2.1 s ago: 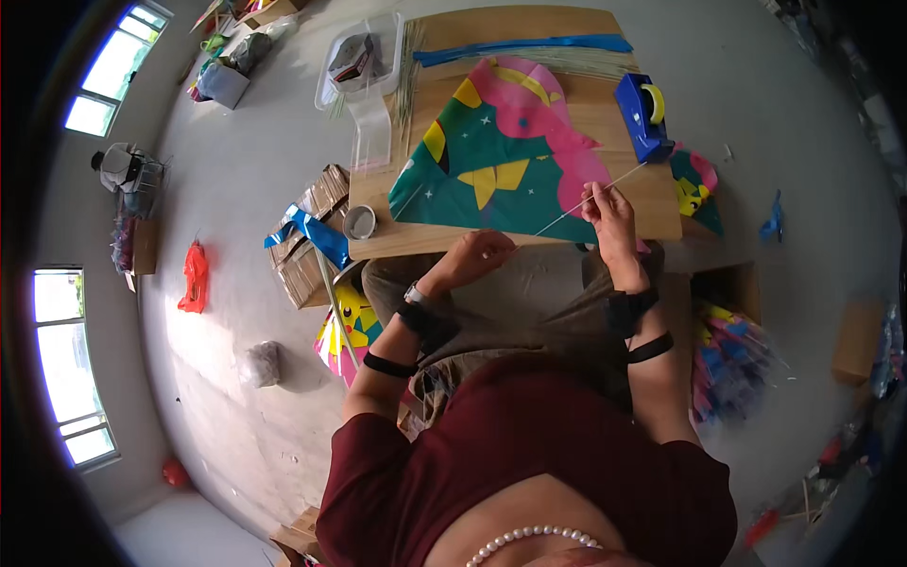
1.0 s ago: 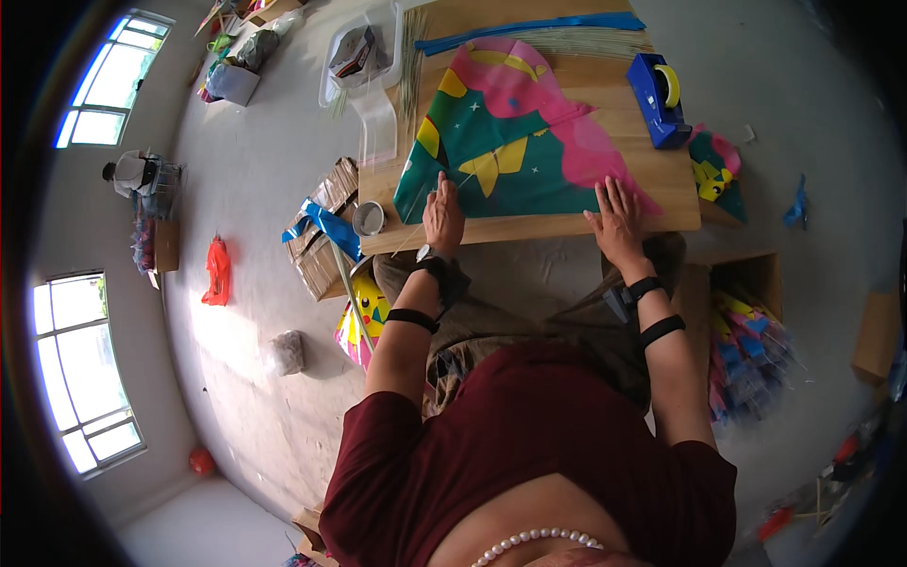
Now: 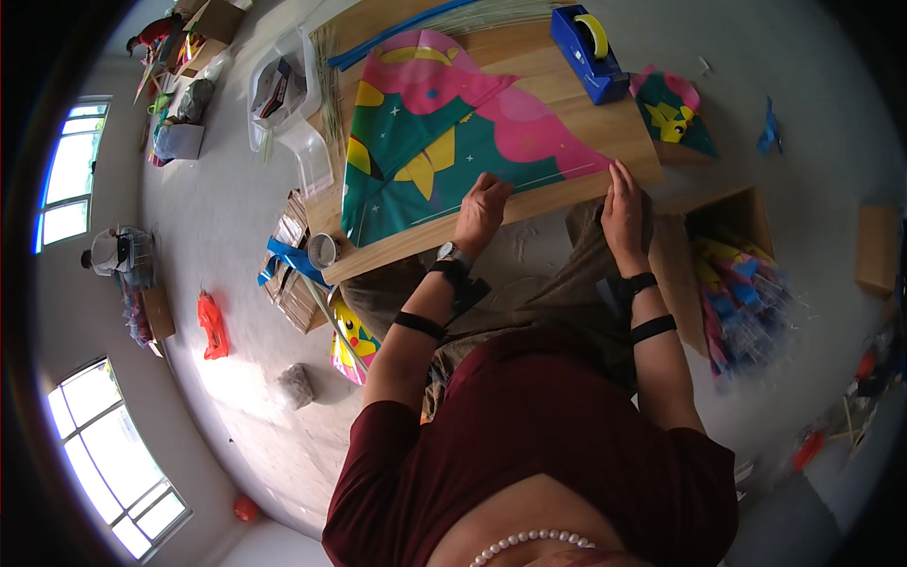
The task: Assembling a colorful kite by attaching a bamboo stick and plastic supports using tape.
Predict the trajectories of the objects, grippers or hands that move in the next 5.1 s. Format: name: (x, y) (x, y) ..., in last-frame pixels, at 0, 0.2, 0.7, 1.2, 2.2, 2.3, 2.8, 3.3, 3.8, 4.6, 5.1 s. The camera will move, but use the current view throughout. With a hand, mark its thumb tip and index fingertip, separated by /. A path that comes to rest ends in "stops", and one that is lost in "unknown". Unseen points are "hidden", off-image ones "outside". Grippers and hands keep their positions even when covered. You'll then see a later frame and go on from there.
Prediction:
thin bamboo stick: (531, 183) (534, 182) (529, 183) (526, 183) (506, 182) (505, 183) (510, 178) (510, 183) (506, 186) stops
left hand: (506, 193)/(511, 187) (510, 192)/(516, 185) (513, 192)/(515, 186) (511, 191)/(515, 187) (490, 182)/(494, 171) (491, 182)/(495, 171) (502, 180)/(504, 177) (500, 187)/(502, 184) (440, 214)/(439, 197) (422, 222)/(420, 208) (427, 233)/(423, 211)
right hand: (611, 187)/(615, 164) (613, 185)/(613, 159) (611, 183)/(604, 155) (608, 185)/(596, 159) (609, 187)/(597, 160) unknown

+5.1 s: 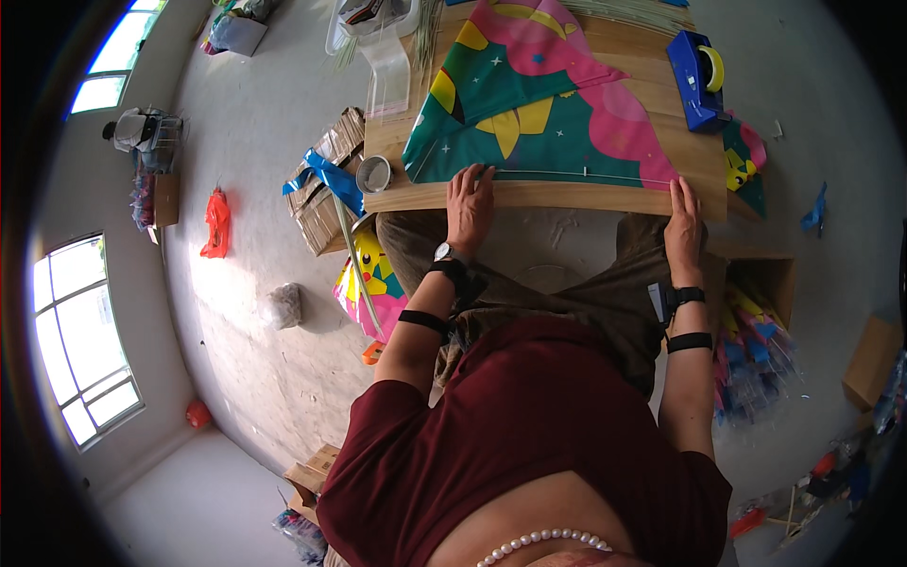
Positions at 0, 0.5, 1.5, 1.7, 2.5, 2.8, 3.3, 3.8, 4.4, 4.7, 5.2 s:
left hand: (488, 192)/(492, 168) (490, 180)/(489, 160) (497, 164)/(495, 161) (498, 163)/(497, 162) (494, 165)/(493, 162) (499, 168)/(501, 158) (491, 175)/(491, 160) (495, 171)/(497, 167) (480, 158)/(479, 152) (458, 159)/(453, 156) (494, 173)/(502, 163)

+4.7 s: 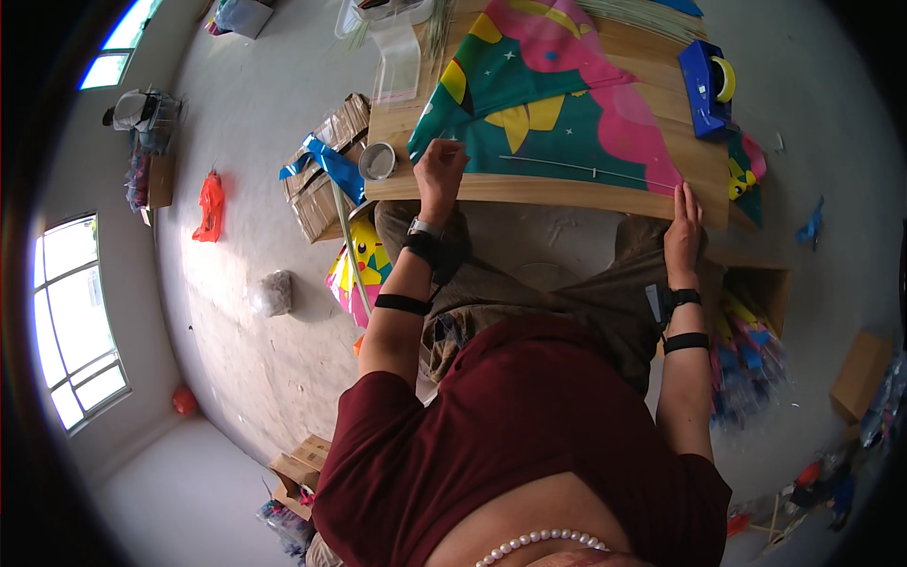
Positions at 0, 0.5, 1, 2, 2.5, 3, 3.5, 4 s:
left hand: (464, 150)/(459, 148) (499, 167)/(508, 158) (497, 161)/(502, 154) (498, 186)/(501, 178) (495, 162)/(500, 152) (497, 153)/(496, 145) (505, 155)/(506, 146) (504, 153)/(511, 145)

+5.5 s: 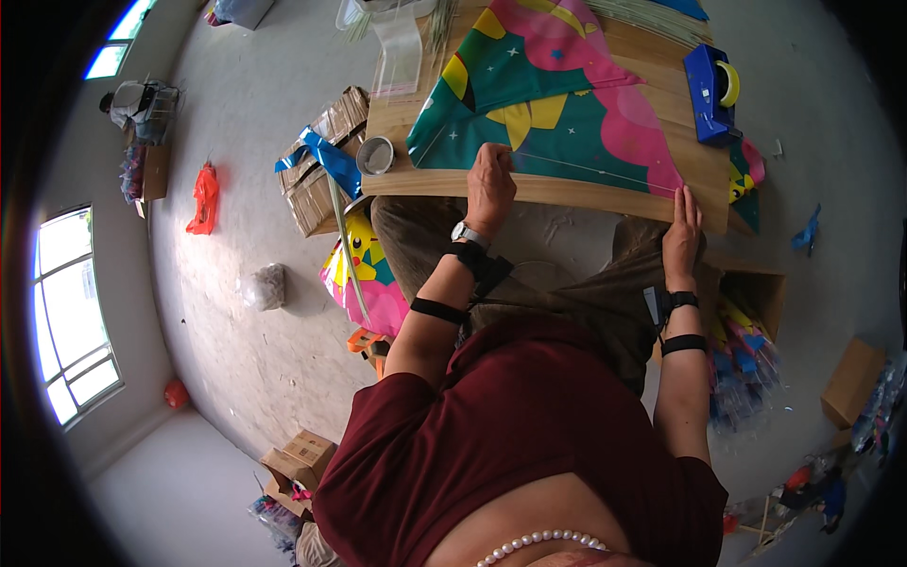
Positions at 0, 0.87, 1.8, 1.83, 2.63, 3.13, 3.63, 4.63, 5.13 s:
thin bamboo stick: (592, 170) (592, 215) (570, 166) (571, 157) (688, 231) (678, 249) (646, 264) (672, 214) (666, 211)
left hand: (502, 156)/(506, 150) (510, 231)/(509, 227) (502, 170)/(502, 167) (503, 169)/(502, 166) (559, 180)/(558, 166) (581, 202)/(592, 184) (581, 201)/(596, 194) (511, 218)/(520, 219) (512, 238)/(519, 219)
right hand: (681, 223)/(680, 186) (681, 222)/(681, 186) (682, 211)/(686, 183) (684, 210)/(688, 184) (682, 233)/(679, 208) (672, 243)/(669, 222) (639, 246)/(627, 242) (675, 220)/(658, 214) (671, 219)/(654, 213)

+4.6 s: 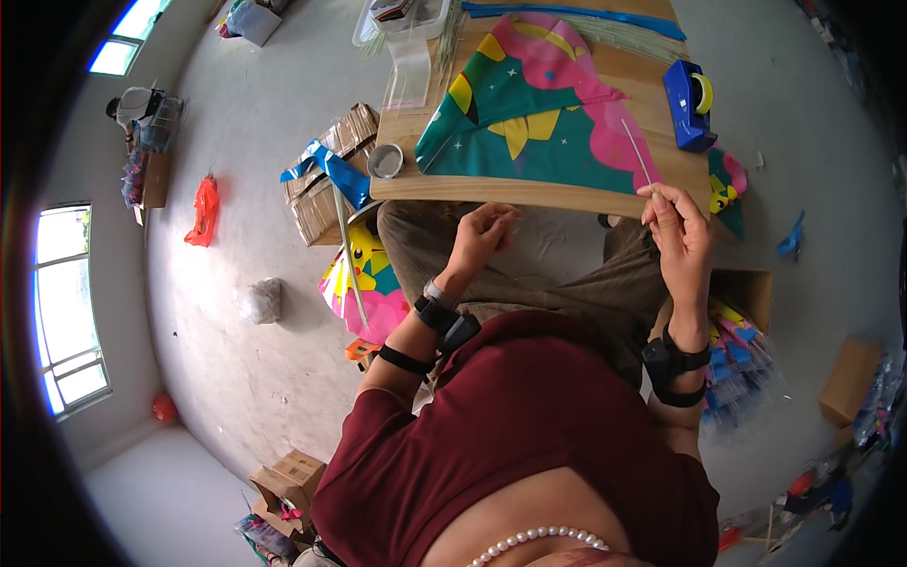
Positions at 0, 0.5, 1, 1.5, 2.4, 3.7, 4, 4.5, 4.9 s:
thin bamboo stick: (653, 191) (648, 191) (646, 189) (648, 191) (661, 250) (572, 207) (601, 186) stops
left hand: (510, 218)/(518, 220) (511, 237)/(517, 221) (499, 235)/(505, 230) (499, 238)/(513, 228) (533, 193)/(553, 159) (576, 209)/(578, 206) (576, 188)/(577, 185) (573, 182)/(573, 179) (571, 183)/(572, 180)
right hand: (656, 195)/(642, 194) (653, 196)/(638, 194) (649, 195)/(636, 194) (650, 197)/(638, 194) (613, 213)/(607, 201) (644, 218)/(642, 202) (671, 218)/(680, 202) (669, 218)/(676, 199) (665, 222)/(669, 198)

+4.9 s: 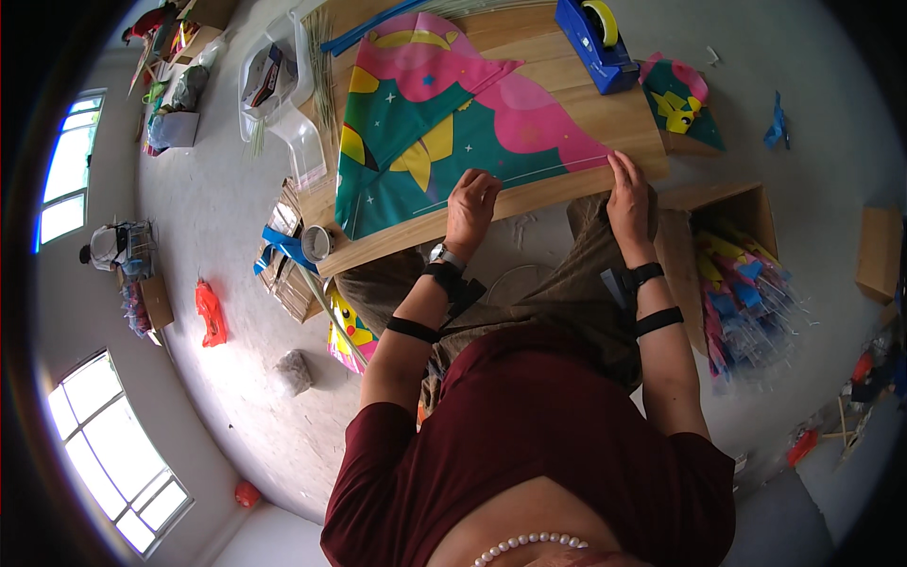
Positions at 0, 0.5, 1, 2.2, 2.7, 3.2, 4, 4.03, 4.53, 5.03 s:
thin bamboo stick: (523, 176) (519, 177) (513, 176) (509, 173) stops
left hand: (496, 185)/(495, 182) (494, 186)/(493, 185) (489, 184)/(491, 180) (497, 178)/(496, 174) (500, 181)/(501, 177) (459, 201)/(458, 188) (436, 230)/(417, 207) (436, 229)/(417, 207) unknown

